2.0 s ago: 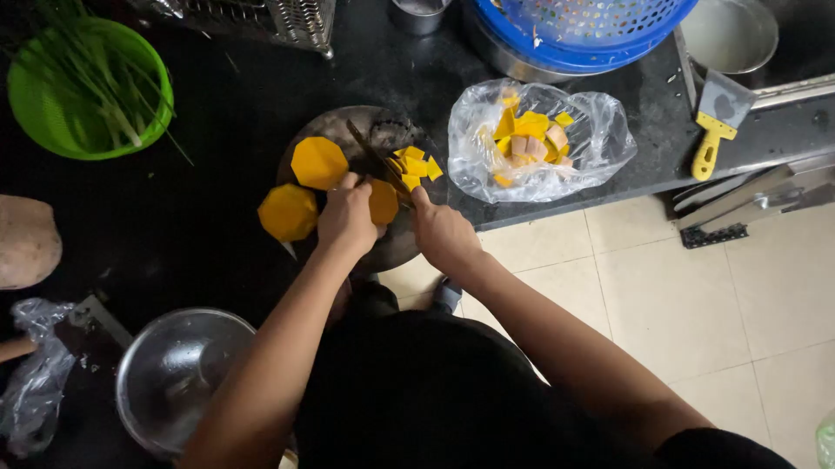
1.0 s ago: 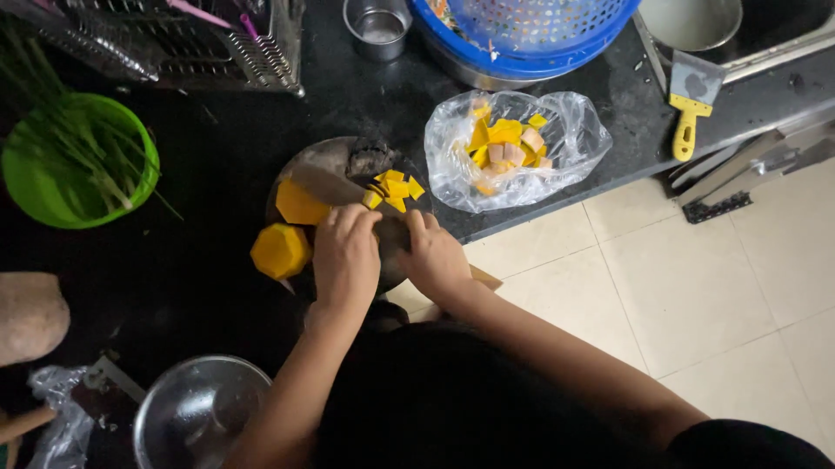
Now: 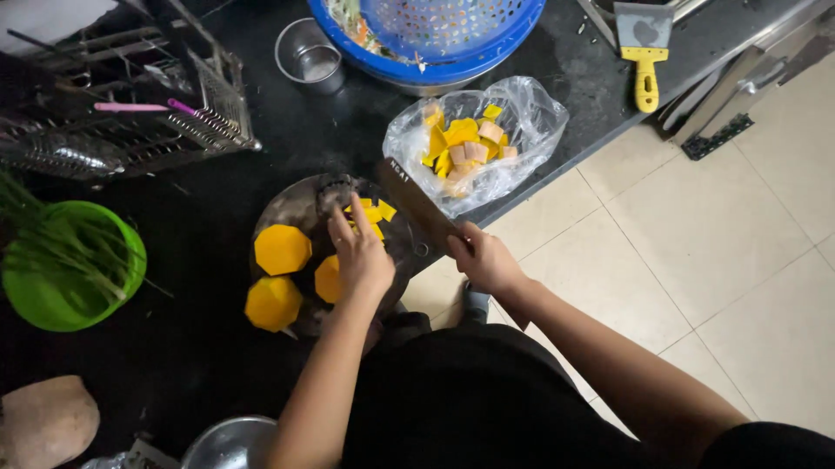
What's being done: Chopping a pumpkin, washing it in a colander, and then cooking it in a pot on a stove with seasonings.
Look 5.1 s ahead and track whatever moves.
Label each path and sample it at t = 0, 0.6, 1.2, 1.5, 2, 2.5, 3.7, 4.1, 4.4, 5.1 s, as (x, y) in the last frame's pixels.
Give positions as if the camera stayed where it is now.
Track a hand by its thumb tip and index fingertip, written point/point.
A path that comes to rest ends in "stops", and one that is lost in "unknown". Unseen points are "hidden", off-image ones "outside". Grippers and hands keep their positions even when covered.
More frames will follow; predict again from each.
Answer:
large kitchen knife with wooden handle: (431, 219) (408, 233) (457, 214) (536, 161) (528, 175) (532, 159) (562, 205) (593, 205) (586, 202) (564, 191)
handful of pumpkin peel scraps: (373, 215) (360, 219) (417, 169) (479, 134) (462, 131) stops
left hand: (382, 257)/(352, 196) (368, 244)/(333, 203) (431, 197)/(398, 143) (483, 158)/(452, 108) (354, 205)/(353, 199) (341, 225)/(343, 230) (337, 223)/(338, 228) (342, 227)/(331, 226) (345, 226)/(334, 226) (449, 153)/(445, 150)
right hand: (448, 243)/(455, 244) (432, 256)/(442, 261) (474, 240)/(477, 235) (556, 206)/(554, 188) (553, 221)/(552, 209) (553, 195)/(558, 186) (572, 249)/(568, 245) (608, 246)/(602, 238) (600, 242)/(596, 242) (552, 232)/(564, 224)

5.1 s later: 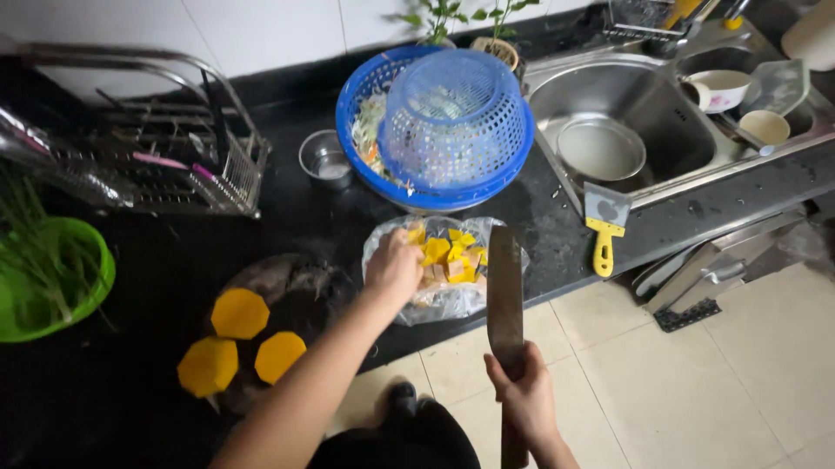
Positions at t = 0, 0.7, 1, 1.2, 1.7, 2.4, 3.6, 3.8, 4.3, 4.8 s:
large kitchen knife with wooden handle: (506, 326) (344, 265) (304, 291) (309, 283) (308, 274) (319, 162) (219, 203) (221, 166) (256, 123) (228, 226)
small light blue plastic colander: (453, 124) (453, 124) (453, 124) (447, 118) (492, 51) (518, 128) (320, 252) (286, 233) (311, 180) (318, 187)
left hand: (415, 264)/(413, 261) (364, 302)/(388, 313) (313, 310)/(333, 310) (317, 307)/(338, 307) (317, 298)/(335, 299) (350, 181)/(338, 176) (192, 244)/(192, 231) (205, 204)/(193, 201) (237, 159)/(237, 146) (250, 255)/(249, 245)
right hand: (488, 362)/(502, 357) (353, 340)/(344, 307) (544, 154)/(541, 162) (527, 111)/(516, 145) (569, 122)/(564, 114) (567, 190)/(551, 188) (383, 297)/(376, 280) (316, 289)/(304, 294) (322, 240)/(319, 241) (268, 275)/(280, 269)

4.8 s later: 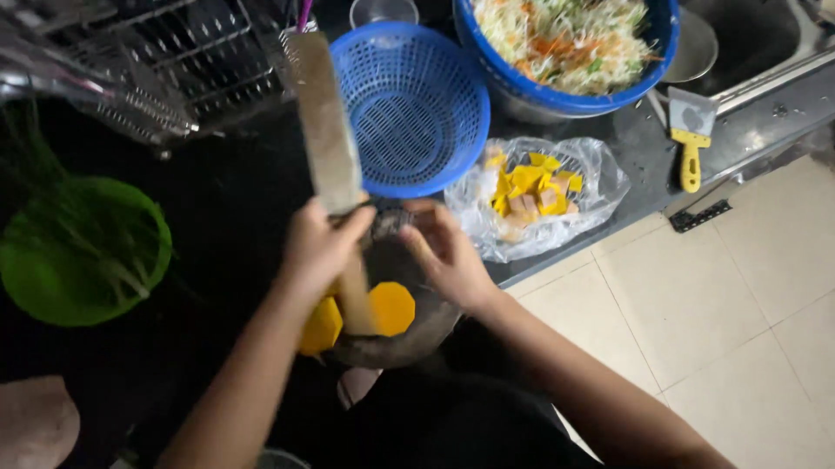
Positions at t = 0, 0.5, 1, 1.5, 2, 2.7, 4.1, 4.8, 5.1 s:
large kitchen knife with wooden handle: (337, 182) (488, 245) (451, 266) (428, 269) (428, 270) (438, 264) (430, 270) (424, 267) (420, 268)
peeled pumpkin round: (389, 309) (393, 312) (404, 253) stops
left hand: (373, 215)/(360, 202) (391, 347)/(392, 277) (410, 282)/(383, 228) (415, 284)/(385, 241) (416, 281)/(387, 243) (427, 275)/(391, 237) (416, 277)/(385, 244) stops
right hand: (398, 237)/(403, 227) (489, 305)/(514, 268) (469, 316)/(477, 306) (454, 308)/(454, 285) (454, 305)/(452, 289) (468, 303)/(465, 287) (462, 308)/(456, 290) (465, 302)/(452, 286) (452, 305)/(444, 295)

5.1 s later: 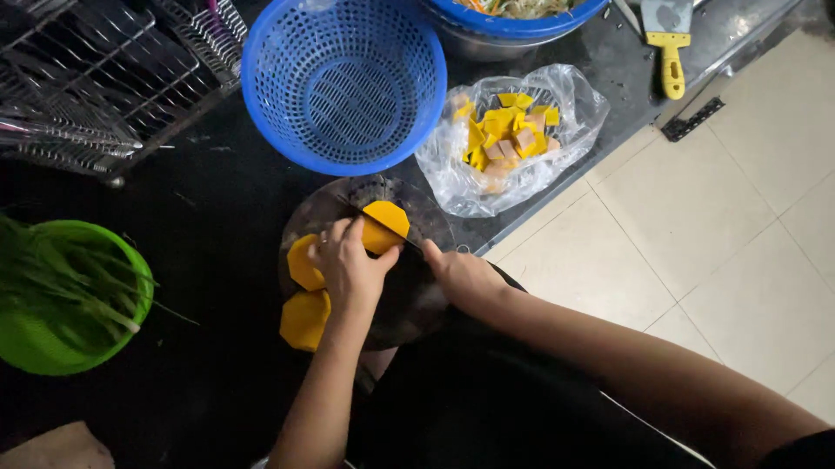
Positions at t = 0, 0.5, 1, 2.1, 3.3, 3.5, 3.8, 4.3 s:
large kitchen knife with wooden handle: (404, 238) (408, 243) (405, 250) (432, 241) (423, 244) (413, 239) (413, 239) (417, 246)
left hand: (397, 252)/(364, 222) (398, 257)/(341, 213) (371, 252)/(386, 224) (396, 265)/(358, 213) (408, 251)/(375, 224) (404, 251)/(371, 213) (406, 253)/(373, 211) (406, 262)/(367, 228)
right hand: (443, 268)/(435, 260) (438, 262)/(438, 256) (441, 277)/(429, 262) (455, 270)/(457, 259) (462, 271)/(450, 256) (455, 267)/(438, 248) (447, 268)/(437, 252) (460, 279)/(445, 265)

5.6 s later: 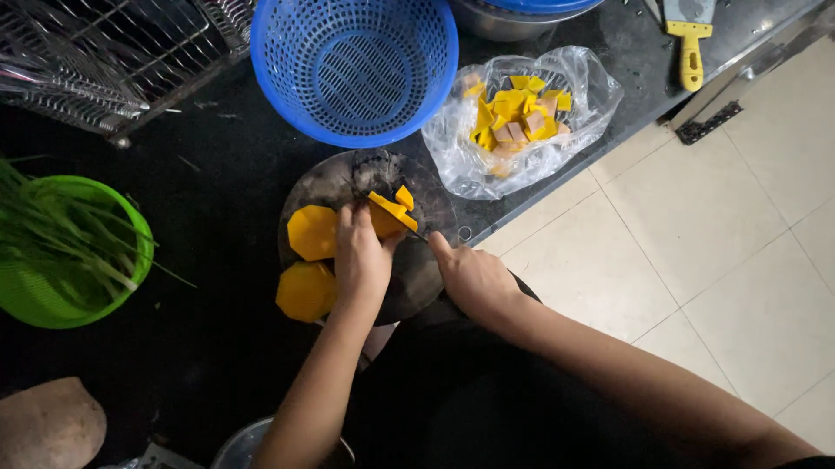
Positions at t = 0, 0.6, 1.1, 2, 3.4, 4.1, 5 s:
large kitchen knife with wooden handle: (410, 231) (400, 221) (405, 229) (397, 222) (387, 226) (391, 222) (426, 109)
peeled pumpkin round: (390, 215) (389, 214) (391, 216) (386, 210) (385, 214) (380, 209) (397, 93)
left hand: (403, 240)/(368, 207) (395, 240)/(368, 209) (396, 242)/(368, 216) (391, 241)/(370, 218) (388, 246)/(373, 227) (388, 243)/(362, 214) (417, 199)/(404, 197)
right hand: (454, 262)/(443, 255) (431, 248)/(428, 240) (441, 261)/(438, 255) (431, 249)/(426, 240) (425, 257)/(419, 248) (434, 251)/(424, 240) (461, 126)/(454, 104)

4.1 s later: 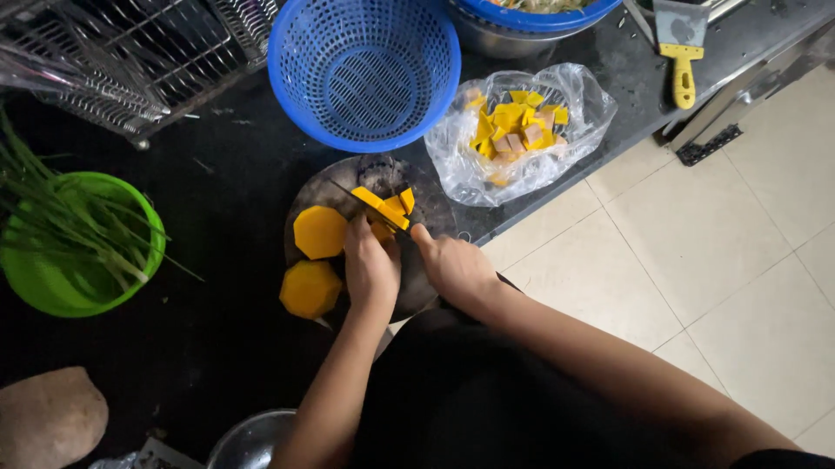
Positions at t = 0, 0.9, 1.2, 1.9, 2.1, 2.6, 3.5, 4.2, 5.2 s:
large kitchen knife with wooden handle: (394, 223) (430, 117) (426, 118) (438, 122) (448, 121) (473, 163) (404, 223) (398, 224) (413, 229)
peeled pumpkin round: (384, 212) (403, 106) (395, 111) (347, 94) stops
peeled pumpkin round: (320, 232) (320, 232) (320, 232) (320, 232) (320, 232) (320, 232) (378, 210) (377, 209) (388, 207)
left hand: (390, 244)/(366, 215) (419, 203)/(407, 200) (407, 208)/(393, 194) (439, 107)/(428, 88) (440, 87)/(428, 72) (328, 156)/(308, 141) (394, 238)/(356, 204) (392, 240)/(358, 208) (396, 243)/(389, 160)
right hand: (434, 252)/(425, 241) (463, 134)/(456, 114) (451, 135)/(455, 111) (440, 151)/(466, 109) (458, 159)/(478, 124) (500, 211)/(514, 178) (437, 253)/(429, 232) (434, 258)/(424, 238) (454, 264)/(448, 249)

